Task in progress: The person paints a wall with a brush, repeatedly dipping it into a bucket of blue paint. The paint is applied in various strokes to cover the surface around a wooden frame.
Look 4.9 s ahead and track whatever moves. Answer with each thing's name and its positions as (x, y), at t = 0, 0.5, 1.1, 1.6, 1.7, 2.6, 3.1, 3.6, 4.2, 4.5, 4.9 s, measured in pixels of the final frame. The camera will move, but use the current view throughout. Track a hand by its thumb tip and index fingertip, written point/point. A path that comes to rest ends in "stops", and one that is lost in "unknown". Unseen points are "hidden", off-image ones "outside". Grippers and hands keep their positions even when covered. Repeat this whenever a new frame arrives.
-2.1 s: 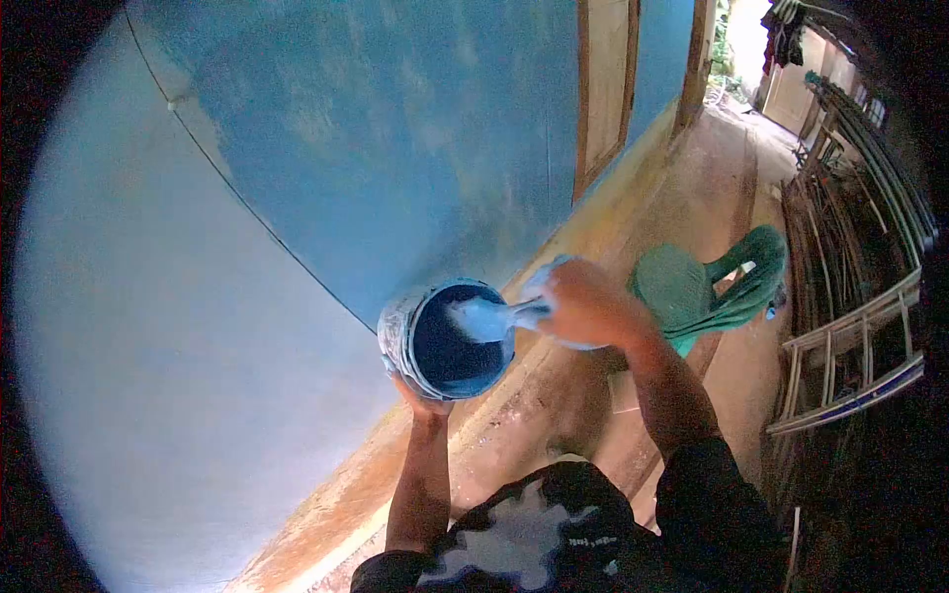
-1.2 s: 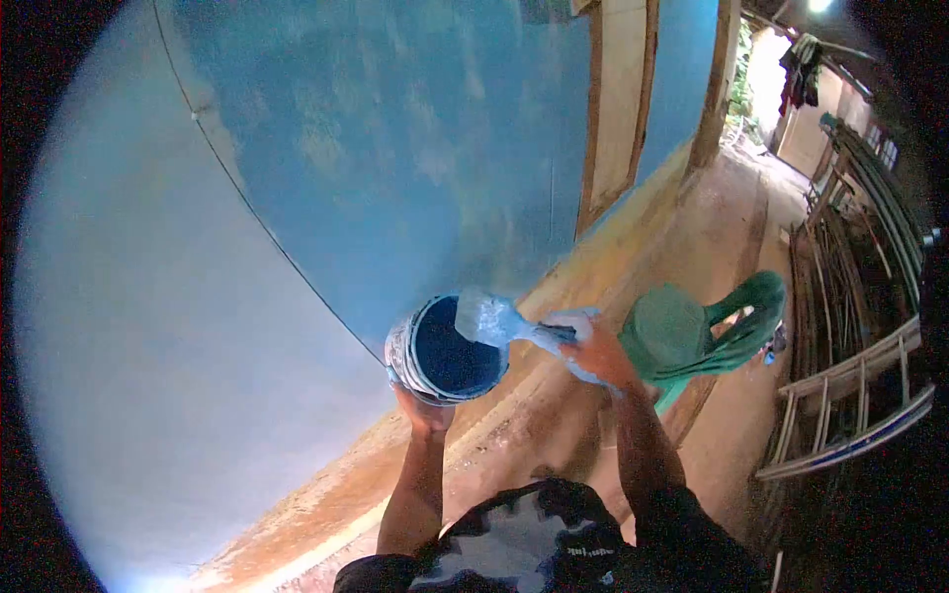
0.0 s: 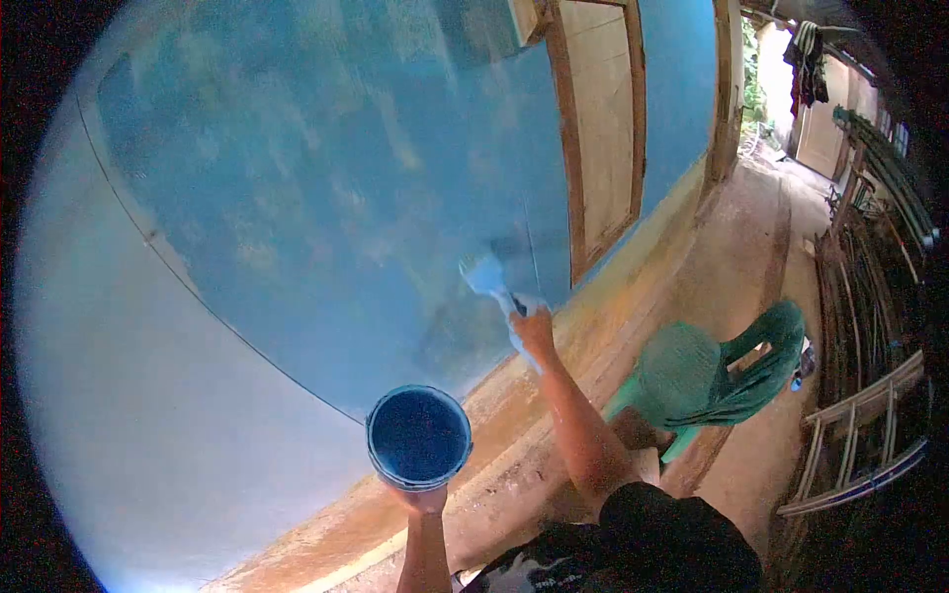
small bucket of blue paint: (418, 437) (419, 431) (427, 424) (425, 425) (425, 425) (434, 415) (442, 384) (439, 396) (436, 407) (440, 399) (409, 413)
paint-covered paintbrush: (500, 292) (500, 293) (507, 308) (548, 341) (543, 330) (524, 299) (470, 384) (460, 404) (499, 409) (499, 404) (487, 299)
left hand: (380, 466)/(402, 432) (381, 464)/(394, 428) (390, 450)/(405, 423) (384, 449)/(405, 418) (385, 451)/(406, 420) (392, 435)/(414, 408) (385, 408)/(409, 377) (380, 416)/(406, 381) (384, 427)/(406, 395) (397, 426)/(415, 398) (366, 445)/(390, 411)
right hand: (507, 317)/(513, 306) (503, 307)/(515, 300) (512, 322)/(523, 320) (539, 348)/(547, 351) (540, 334)/(548, 340) (527, 314)/(540, 316) (499, 392)/(513, 378) (482, 411)/(487, 406) (537, 419)/(532, 395) (522, 418)/(523, 396) (494, 329)/(497, 320)

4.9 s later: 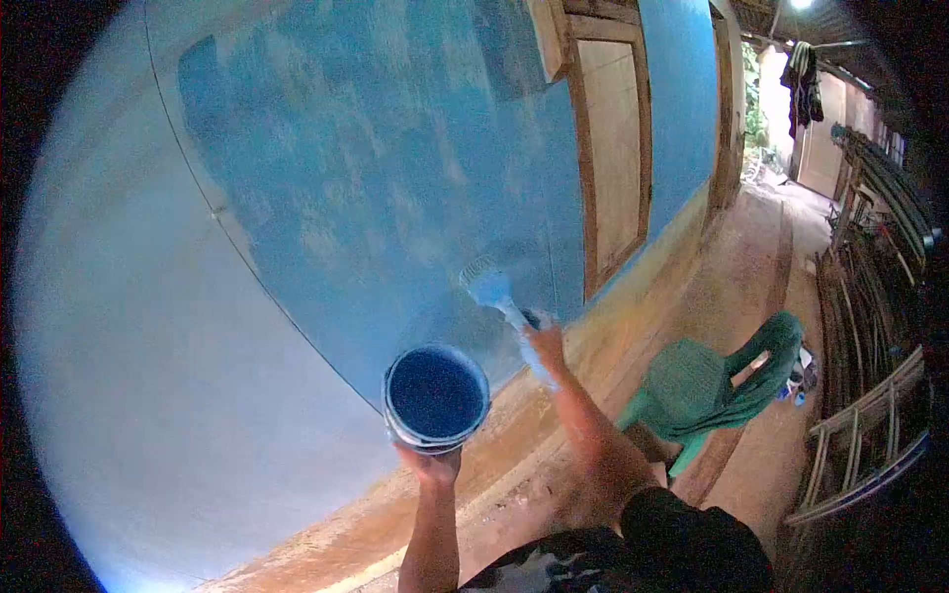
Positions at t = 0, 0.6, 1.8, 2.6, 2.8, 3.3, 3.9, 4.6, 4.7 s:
small bucket of blue paint: (436, 397) (418, 414) (429, 404) (433, 410) (443, 419) (436, 437) (415, 471) (363, 500) (360, 503)
paint-covered paintbrush: (506, 304) (469, 272) (506, 289) (474, 391) (438, 429) (430, 452) (449, 486) (425, 446) (432, 455)
left hand: (395, 425)/(418, 396) (377, 448)/(393, 415) (386, 434)/(407, 404) (380, 434)/(408, 404) (382, 431)/(413, 402) (378, 436)/(412, 412) (365, 475)/(390, 455) (326, 512)/(347, 490) (324, 513)/(344, 493)
right hand: (512, 329)/(514, 323) (474, 294)/(486, 292) (508, 301)/(519, 294) (507, 401)/(510, 376) (453, 434)/(465, 426) (440, 462)/(454, 453) (467, 508)/(475, 489) (427, 458)/(432, 456) (435, 465)/(440, 464)

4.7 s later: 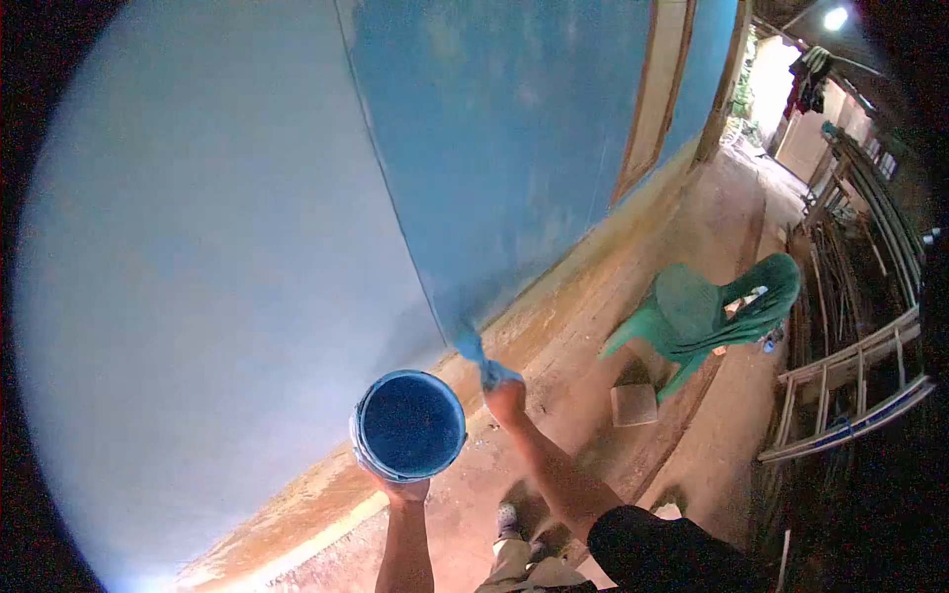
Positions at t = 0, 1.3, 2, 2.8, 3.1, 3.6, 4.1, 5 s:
small bucket of blue paint: (409, 425) (410, 439) (407, 430) (418, 420) (429, 412) (461, 376) (499, 345) (504, 358)
paint-covered paintbrush: (479, 356) (484, 371) (474, 348) (481, 345) (503, 342) (557, 314) (535, 341) (586, 359)
left hand: (363, 449)/(384, 415) (367, 460)/(389, 431) (364, 448)/(388, 420) (376, 435)/(397, 409) (384, 428)/(406, 404) (409, 378)/(443, 352) (423, 352)/(468, 318) (443, 370)/(474, 343)
right hand: (484, 367)/(487, 366) (483, 378)/(486, 377) (477, 361)/(483, 360) (483, 354)/(488, 354) (501, 347)/(501, 352) (585, 321)/(585, 299) (549, 362)/(553, 356) (620, 375)/(617, 352)

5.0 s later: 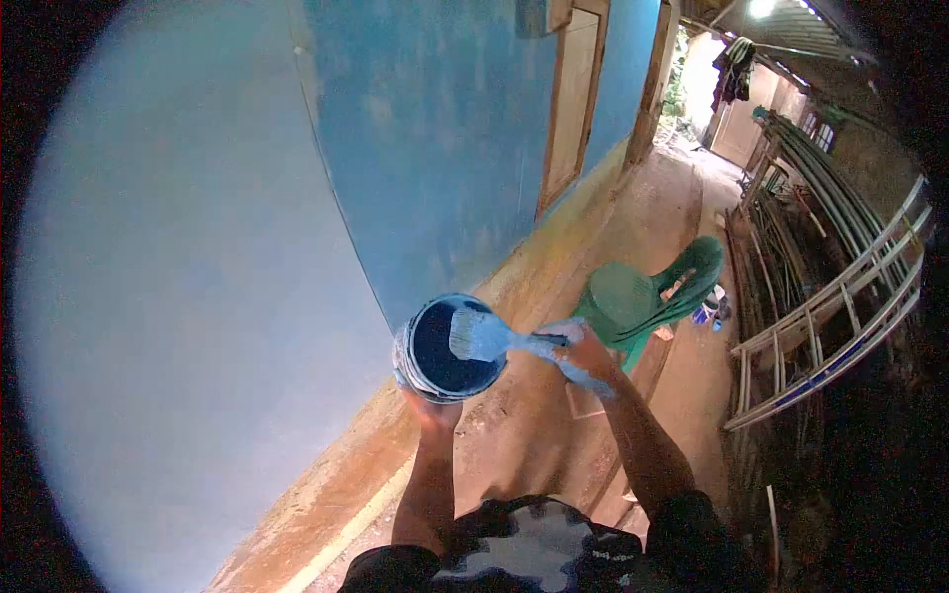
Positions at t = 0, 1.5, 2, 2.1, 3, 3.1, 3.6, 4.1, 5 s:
small bucket of blue paint: (451, 348) (453, 342) (455, 331) (456, 329) (460, 306) (460, 304) (463, 303) (469, 297) (516, 267)
paint-covered paintbrush: (513, 339) (493, 285) (501, 278) (497, 261) (522, 259) (520, 269) (519, 260) (559, 192) (565, 241)
left hand: (405, 363)/(426, 340) (425, 356)/(440, 337) unknown
right hand: (541, 347)/(538, 332) (497, 287)/(499, 293) (501, 279)/(508, 287) (498, 265)/(506, 269) (522, 262)/(521, 269) (518, 267)/(521, 276) (519, 264)/(522, 263) (577, 201)/(569, 192) (579, 244)/(576, 241)

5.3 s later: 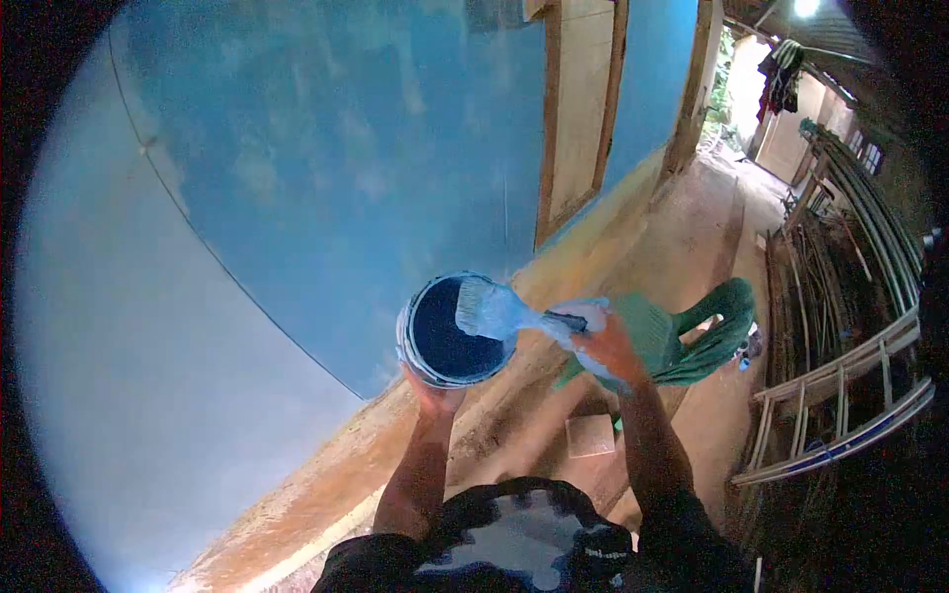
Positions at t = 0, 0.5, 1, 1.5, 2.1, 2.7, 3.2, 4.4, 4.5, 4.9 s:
small bucket of blue paint: (457, 331) (454, 362) (407, 379) (369, 400) (358, 406) (365, 403) (375, 399) (388, 379) (383, 383) (351, 397)
paint-covered paintbrush: (528, 317) (484, 363) (474, 355) (438, 322) (460, 342) (466, 334) (457, 295) (456, 266) (459, 295) (447, 260)
left hand: (409, 344)/(434, 323) (404, 374)/(433, 351) (383, 398)/(395, 371) (334, 424)/(355, 393) (345, 427)/(346, 399) (332, 431)/(353, 399) (344, 424)/(362, 396) (350, 397)/(371, 373) (343, 402)/(366, 378) (311, 416)/(332, 390)
right hand: (555, 330)/(552, 314) (510, 375)/(499, 356) (494, 372)/(488, 356) (439, 333)/(446, 333) (460, 348)/(461, 349) (461, 336)/(468, 335) (461, 314)/(465, 311) (458, 285)/(470, 277) (461, 309)/(469, 304) (451, 265)/(464, 265)

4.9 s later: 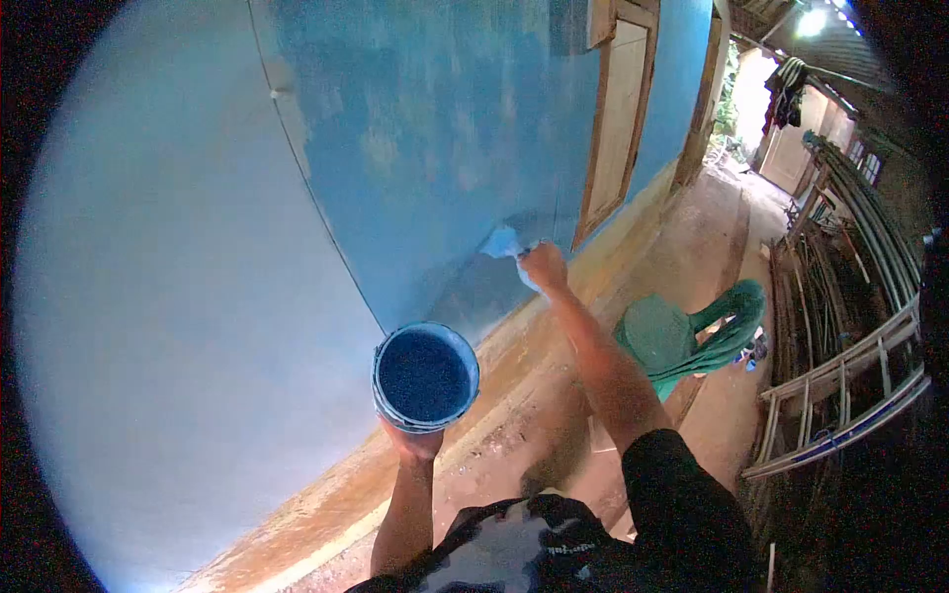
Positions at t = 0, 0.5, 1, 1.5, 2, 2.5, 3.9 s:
small bucket of blue paint: (426, 377) (435, 371) (430, 375) (429, 376) (428, 396) hidden (427, 406)
paint-covered paintbrush: (516, 251) (483, 366) (446, 385) (476, 379) (515, 376) (486, 355) (447, 416)
right hand: (521, 255)/(531, 256) (511, 368)/(518, 339) (462, 395)/(467, 392) (502, 394)/(506, 383) (531, 398)/(531, 383) (483, 361)/(487, 369) (467, 424)/(469, 411)

